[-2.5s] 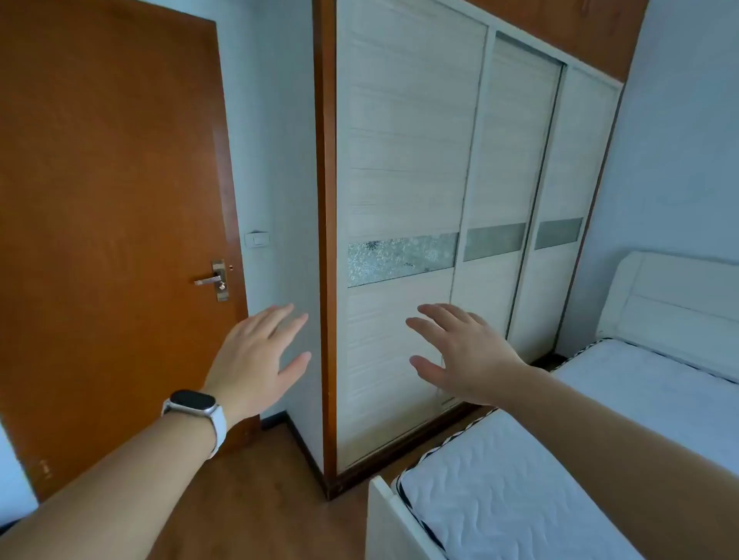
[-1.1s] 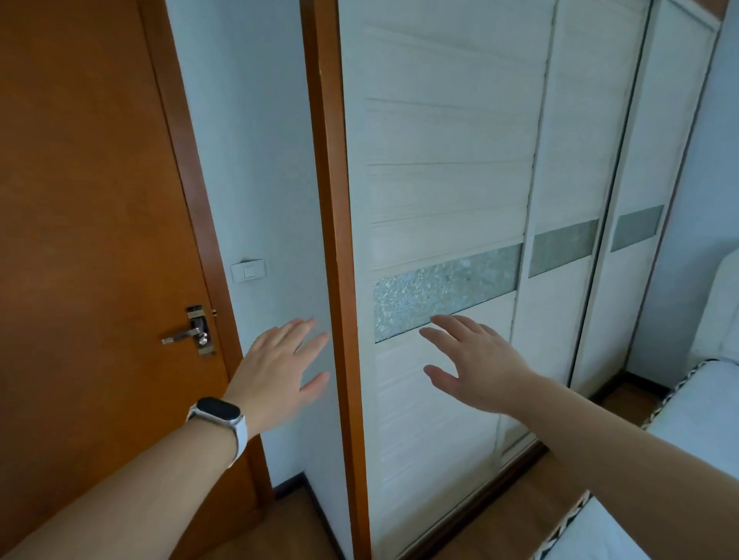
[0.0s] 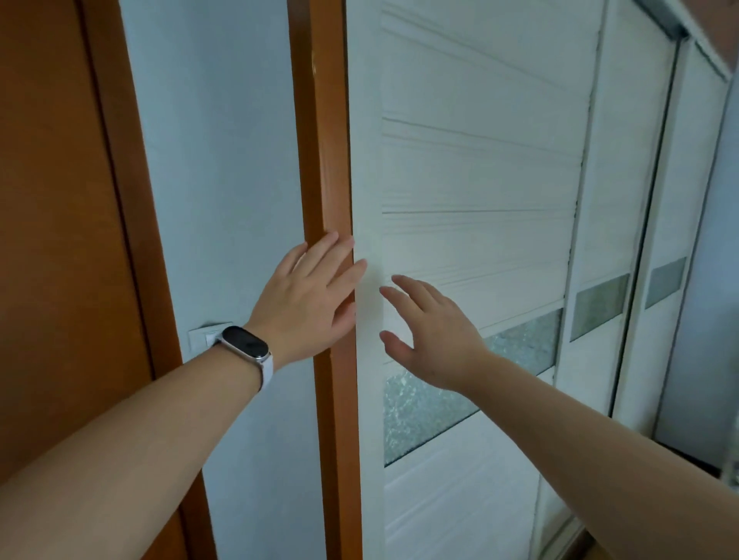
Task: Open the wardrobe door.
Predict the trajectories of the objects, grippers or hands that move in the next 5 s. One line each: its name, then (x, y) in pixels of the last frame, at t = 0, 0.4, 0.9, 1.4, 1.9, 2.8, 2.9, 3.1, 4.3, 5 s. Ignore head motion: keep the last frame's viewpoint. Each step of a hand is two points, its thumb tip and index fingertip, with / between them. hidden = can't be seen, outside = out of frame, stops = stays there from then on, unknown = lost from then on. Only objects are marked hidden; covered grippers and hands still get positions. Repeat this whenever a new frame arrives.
white sliding wardrobe door: (468, 289) (468, 289) (477, 291) (484, 295) (505, 292) (516, 288) (526, 287) (536, 284) (572, 288) (586, 278)
left hand: (349, 299)/(355, 262) (344, 289)/(350, 256) (346, 286)/(354, 254) (346, 289)/(353, 261) (404, 292)/(406, 263) (464, 267)/(448, 231) (472, 267)/(459, 232) (491, 265)/(481, 230) (541, 260)/(534, 228) (561, 257)/(554, 227)
right hand: (383, 332)/(385, 288) (351, 312)/(359, 275) (354, 304)/(357, 271) (366, 301)/(372, 268) (411, 296)/(418, 263) (445, 312)/(469, 281) (453, 314)/(476, 283) (470, 309)/(491, 279) (518, 291)/(535, 266) (539, 285)/(551, 265)

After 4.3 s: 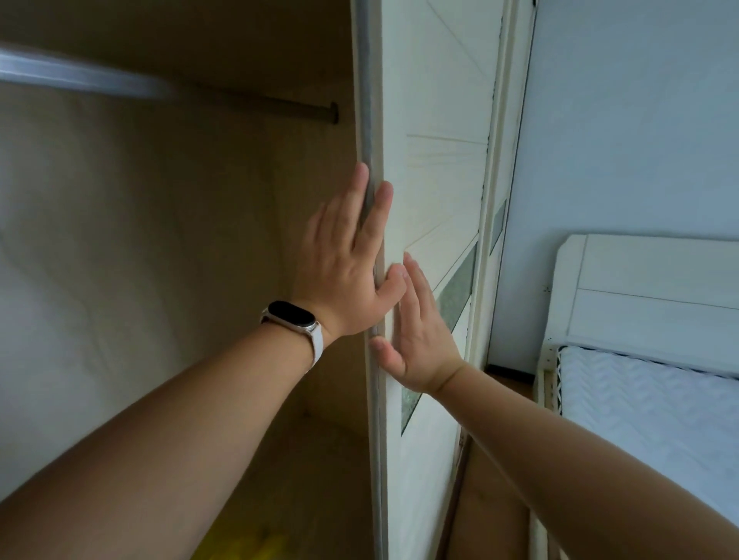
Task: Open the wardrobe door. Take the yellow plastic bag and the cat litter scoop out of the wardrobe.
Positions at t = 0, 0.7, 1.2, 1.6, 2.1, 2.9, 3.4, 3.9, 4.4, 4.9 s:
white sliding wardrobe door: (431, 260) (444, 239) (448, 231) (450, 238) (384, 541) stops
yellow plastic bag: (245, 545) (245, 545) (245, 545) (245, 545) (245, 545) (245, 545) (245, 545) (245, 545) outside (277, 516)
left hand: (408, 256)/(386, 182) (433, 236)/(417, 177) (442, 224)/(435, 174) (444, 224)/(435, 175) (358, 331)/(354, 302) (212, 533)/(197, 513) outside outside outside (214, 555)/outside
right hand: (370, 324)/(393, 261) (403, 293)/(416, 247) (420, 278)/(432, 238) (419, 277)/(431, 241) (405, 321)/(403, 288) (286, 454)/(278, 430) (263, 517)/(259, 506) outside/(226, 544) (271, 551)/(269, 551) (301, 520)/(304, 516)

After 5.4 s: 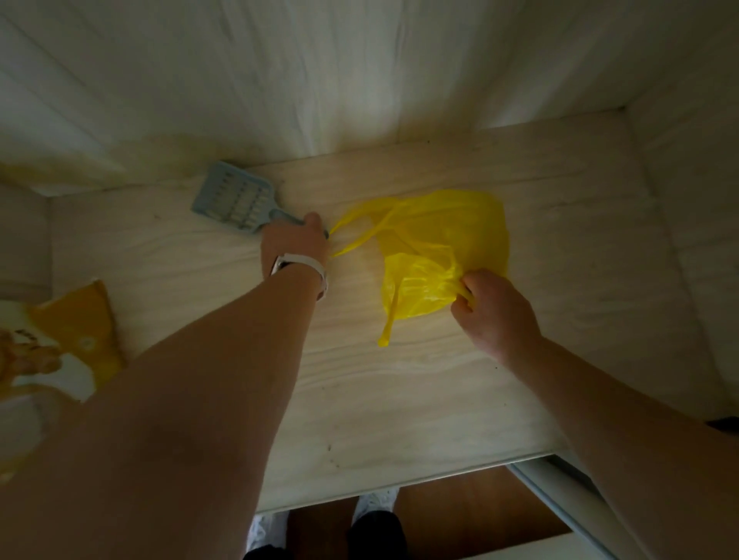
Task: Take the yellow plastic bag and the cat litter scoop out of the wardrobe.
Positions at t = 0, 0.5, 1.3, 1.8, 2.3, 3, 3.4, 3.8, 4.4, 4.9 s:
yellow plastic bag: (439, 246) (382, 275) hidden hidden hidden hidden hidden hidden hidden hidden
gray-blue slotted litter scoop: (248, 203) (254, 231) outside hidden hidden hidden hidden hidden hidden hidden
left hand: (308, 216)/(293, 234) (240, 290)/(234, 301) unknown
right hand: (459, 301)/(469, 301) (420, 325)/(431, 327) outside unknown

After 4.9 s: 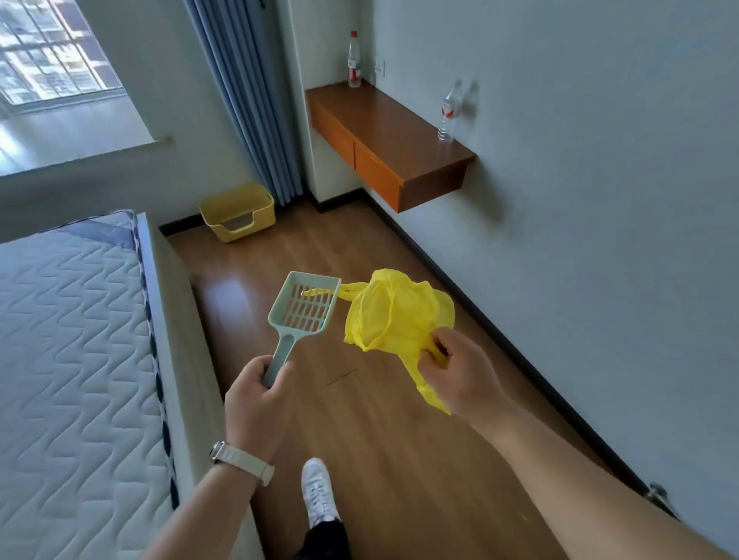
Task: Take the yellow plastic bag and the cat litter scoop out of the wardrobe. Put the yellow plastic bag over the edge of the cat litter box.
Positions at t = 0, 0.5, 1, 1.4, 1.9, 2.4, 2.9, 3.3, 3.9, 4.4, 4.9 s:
yellow plastic bag: (397, 316) (318, 218) (284, 178) (278, 131) (247, 128) (229, 113) (228, 125) (245, 167) (240, 229) (249, 241) (259, 250)
gray-blue slotted litter scoop: (300, 314) (204, 183) (200, 139) (188, 90) (173, 87) (152, 69) (165, 75) (193, 131) (211, 188) (220, 197) (233, 201)
left hand: (288, 362)/(292, 371) (200, 221)/(202, 226) (198, 168)/(200, 173) (189, 116)/(191, 119) (175, 110)/(177, 112) (156, 91)/(155, 91) (170, 96)/(170, 96) (197, 147)/(197, 149) (213, 201)/(213, 202) (222, 209)/(222, 211) (236, 213)/(236, 215)
right hand: (421, 355)/(436, 364) (311, 219)/(314, 219) (285, 164)/(291, 165) (281, 112)/(287, 111) (246, 104)/(250, 102) (219, 88)/(222, 86) (226, 96)/(229, 94) (245, 147)/(248, 145) (245, 213)/(248, 212) (255, 224)/(257, 223) (259, 224)/(258, 224)

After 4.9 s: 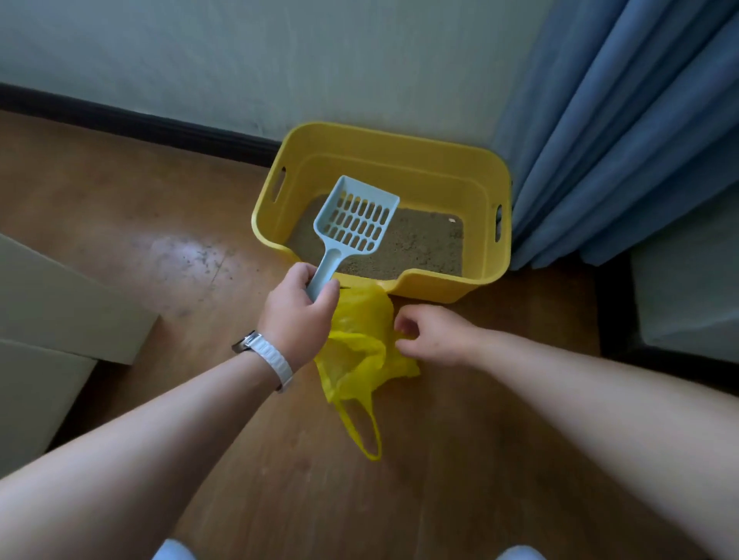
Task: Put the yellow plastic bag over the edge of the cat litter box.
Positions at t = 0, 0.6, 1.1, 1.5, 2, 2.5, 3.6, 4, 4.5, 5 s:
yellow plastic bag: (358, 346) (358, 346) (358, 346) (358, 346) (358, 346) (352, 356) (360, 370) (384, 348) (383, 334) (384, 331)
gray-blue slotted litter scoop: (351, 227) (393, 206) (393, 215) (371, 255) (342, 251) (342, 253) (337, 245) stops
left hand: (334, 277)/(327, 283) (397, 275)/(385, 270) (398, 310)/(380, 270) (334, 306)/(327, 289) (295, 331)/(290, 297) (297, 342)/(300, 320) (336, 294)/(336, 279) (341, 324)/(326, 331) (330, 302)/(326, 301) (329, 310)/(324, 305)
right hand: (396, 343)/(395, 331) (380, 251)/(390, 270) (379, 261)/(381, 270) (376, 278)/(383, 291) (338, 268)/(343, 280) (336, 271)/(342, 273) (378, 365)/(381, 351) (432, 320)/(425, 312) (443, 317)/(432, 310) (432, 318)/(455, 323)

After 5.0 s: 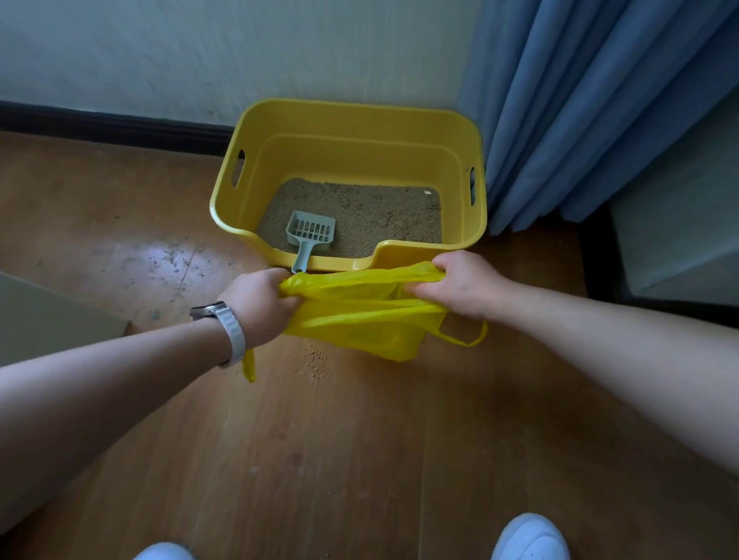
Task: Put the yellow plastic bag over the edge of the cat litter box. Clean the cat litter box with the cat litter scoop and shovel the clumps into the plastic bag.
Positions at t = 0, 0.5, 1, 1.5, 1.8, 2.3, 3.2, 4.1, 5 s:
yellow plastic bag: (364, 309) (373, 301) (360, 300) (320, 262) (307, 271) (308, 283) (319, 290) stops
gray-blue slotted litter scoop: (309, 233) (309, 233) (309, 233) (309, 233) (309, 233) (309, 233) (314, 229) (349, 199) (418, 200)
left hand: (300, 291)/(295, 288) (310, 271)/(312, 261) (310, 258)/(296, 285) (277, 235)/(273, 208) (264, 225)/(261, 215) (262, 234)/(253, 234) (262, 237)/(251, 236) (262, 237)/(248, 240) (262, 237)/(247, 241)
right hand: (410, 287)/(434, 291) (419, 268)/(417, 262) (409, 257)/(428, 284) (358, 204)/(371, 221) (353, 229)/(364, 240) (362, 263)/(367, 260) (303, 231)/(316, 243) (360, 194)/(368, 198) (424, 172)/(441, 170)

